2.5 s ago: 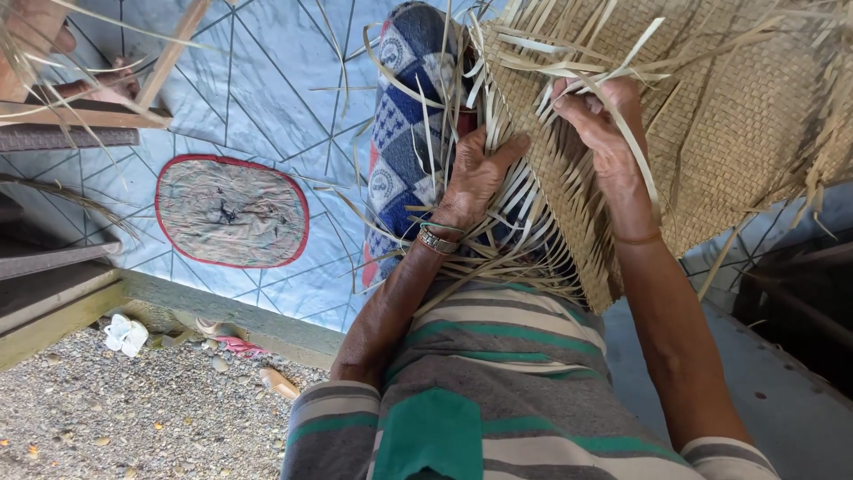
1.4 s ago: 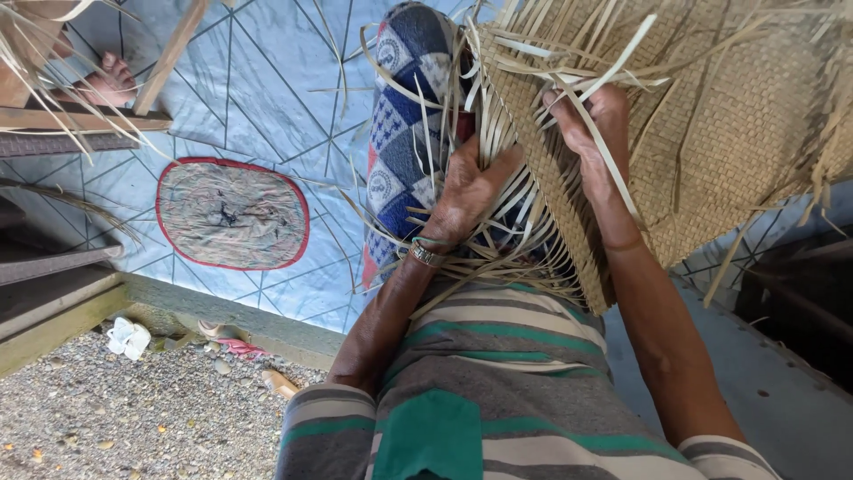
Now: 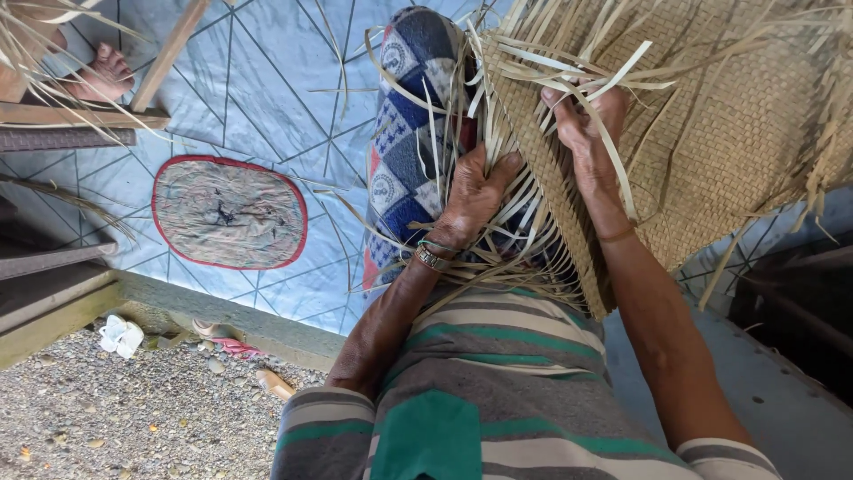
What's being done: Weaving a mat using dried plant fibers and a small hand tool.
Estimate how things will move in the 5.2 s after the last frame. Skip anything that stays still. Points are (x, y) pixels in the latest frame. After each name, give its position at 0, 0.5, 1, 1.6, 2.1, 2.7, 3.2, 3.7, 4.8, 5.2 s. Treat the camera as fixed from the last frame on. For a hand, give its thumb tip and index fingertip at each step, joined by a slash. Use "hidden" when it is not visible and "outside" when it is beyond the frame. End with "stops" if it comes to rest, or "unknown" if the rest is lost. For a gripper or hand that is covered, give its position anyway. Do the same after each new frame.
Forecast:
woven straw mat with loose fiber ends: (680, 123) (692, 118) (693, 118) (689, 118) (694, 118) (704, 115) (697, 114) (704, 123) (708, 141) (703, 141)
left hand: (519, 163)/(518, 165) (516, 162)/(518, 162) (515, 158)/(519, 166) (515, 159)/(518, 151) (519, 132)/(500, 122) (538, 106)/(510, 88) (523, 106)/(494, 37) (525, 84)/(517, 48) (553, 119)/(547, 41) (545, 110)/(550, 39)
right hand: (542, 90)/(556, 99) (610, 77)/(546, 87) (597, 89)/(550, 86) (540, 97)/(555, 76) (545, 93)/(558, 77) (558, 157)/(566, 126) (562, 138)/(568, 129) (565, 145)/(563, 138) (576, 108)/(586, 92) (559, 115)/(570, 106)

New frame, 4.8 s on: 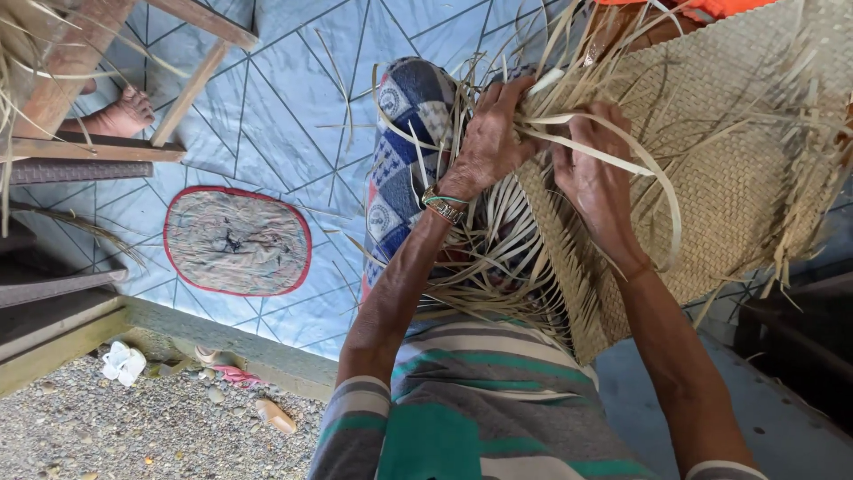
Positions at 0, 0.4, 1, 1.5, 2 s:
left hand: (538, 149)/(531, 80) (531, 140)/(533, 78) (535, 111)/(539, 90) (533, 104)/(537, 87) (515, 141)/(474, 100)
right hand: (559, 139)/(567, 126) (543, 147)/(552, 138) (582, 140)/(584, 121) (598, 131)/(587, 120) (573, 158)/(583, 127)

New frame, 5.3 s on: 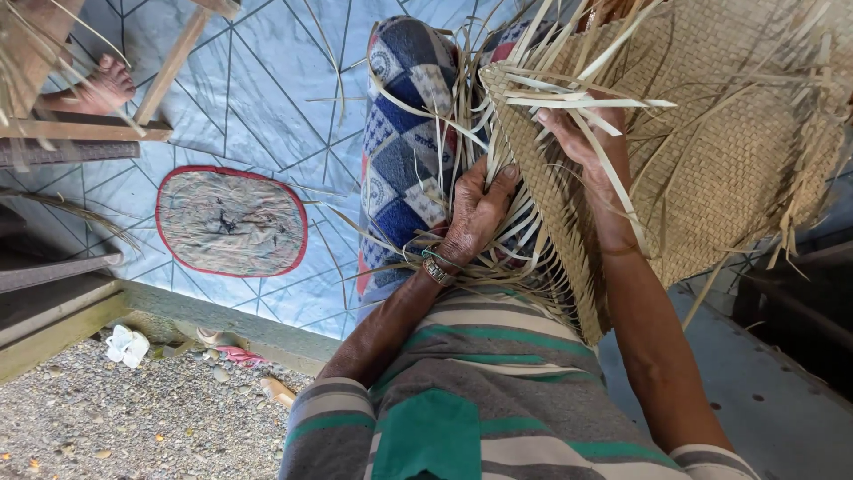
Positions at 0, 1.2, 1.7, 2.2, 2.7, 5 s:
left hand: (516, 161)/(518, 177) (513, 168)/(517, 165) (514, 168)/(519, 160) (516, 163)/(516, 166) (515, 161)/(515, 161) (511, 142)/(515, 143)
right hand: (537, 121)/(554, 88) (546, 100)/(541, 91) (550, 100)/(562, 107) (591, 87)/(557, 82) (565, 99)/(558, 103) (575, 99)/(578, 74)

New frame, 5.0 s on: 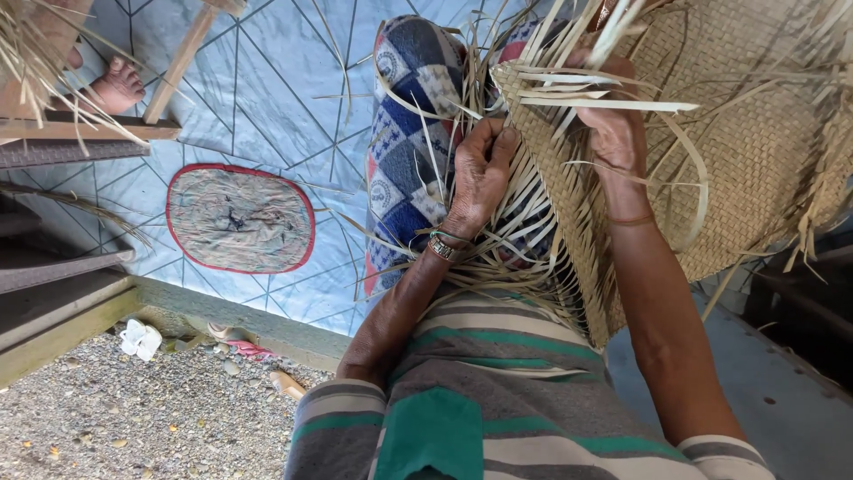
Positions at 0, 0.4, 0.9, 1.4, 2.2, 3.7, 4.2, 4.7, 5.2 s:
woven straw mat with loose fiber ends: (680, 141) (678, 142) (677, 141) (680, 142) (680, 142) (704, 144) (697, 143) (685, 143) (677, 139)
left hand: (513, 136)/(517, 137) (513, 138)/(518, 139) (514, 137)/(513, 144) (518, 137)/(516, 144) (515, 142)/(512, 152) (524, 112)/(516, 93) (520, 122)/(513, 89) (519, 129)/(513, 94) (511, 146)/(507, 114)
right hand: (579, 91)/(583, 65) (569, 96)/(586, 67) (562, 90)/(583, 55) (566, 78)/(582, 58) (557, 68)/(558, 55) (572, 72)/(561, 62) (561, 62)/(557, 56) (561, 47)/(564, 51) (539, 72)/(561, 77)

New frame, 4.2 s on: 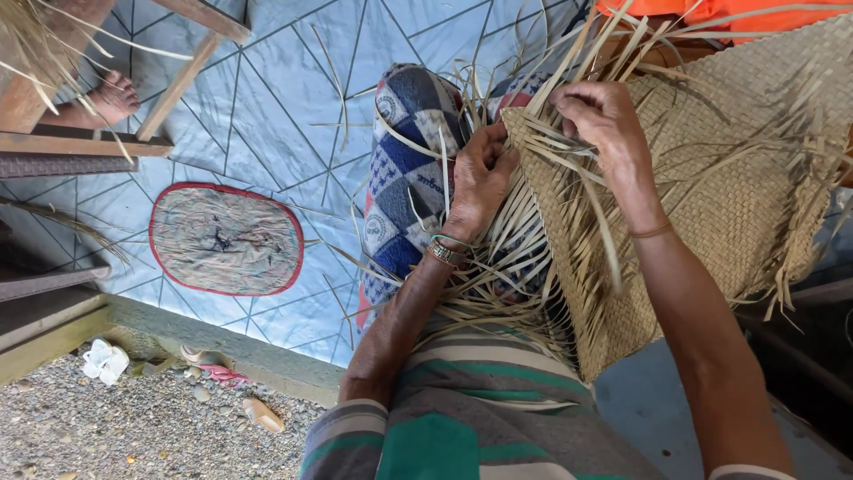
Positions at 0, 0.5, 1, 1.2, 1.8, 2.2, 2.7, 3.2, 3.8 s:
woven straw mat with loose fiber ends: (677, 187) (667, 187) (660, 183) (657, 182) (657, 189) (657, 184) (645, 181) (649, 178) (664, 185)
left hand: (517, 158)/(511, 128) (516, 165)/(511, 133) (508, 180)/(504, 150) (512, 178)/(507, 149) (513, 177)/(512, 156) (515, 175)/(514, 158) (515, 169)/(508, 168) (512, 168)/(500, 173) (509, 163)/(507, 165)
right hand: (556, 107)/(552, 101) (556, 94)/(559, 98) (535, 114)/(555, 120) (537, 111)/(550, 113) (537, 113)/(544, 108) (551, 106)/(557, 113) (537, 106)/(545, 104) (558, 95)/(557, 96) (549, 101)/(551, 92)

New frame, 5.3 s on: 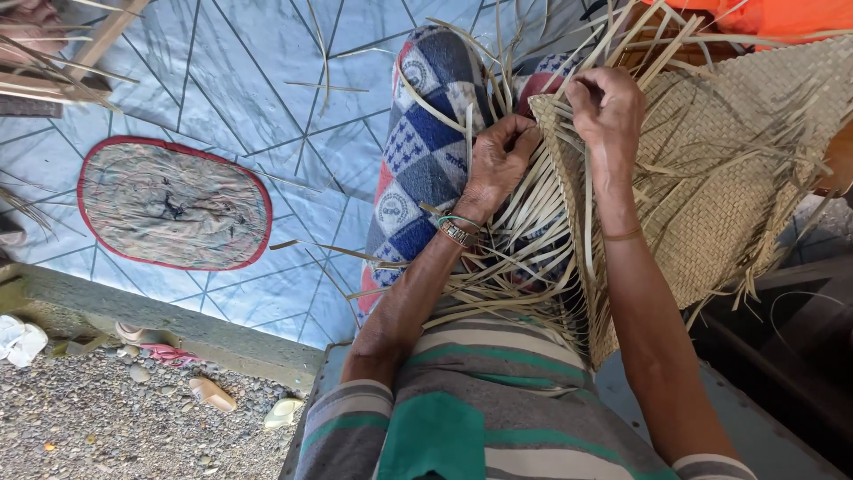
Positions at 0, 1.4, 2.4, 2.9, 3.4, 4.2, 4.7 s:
woven straw mat with loose fiber ends: (686, 176) (647, 188) (728, 154) (713, 162) (696, 137) (717, 137) (680, 115)
left hand: (534, 136)/(537, 139) (546, 106)/(547, 122) (566, 76)/(552, 78) (540, 85)/(530, 94) (563, 82)/(564, 67) (568, 67)/(570, 53) (547, 72)/(545, 64)
right hand: (567, 85)/(571, 83) (758, 213)/(749, 226) outside (564, 237)/(573, 197) (759, 191)/(807, 197) outside (796, 169)/(791, 128)

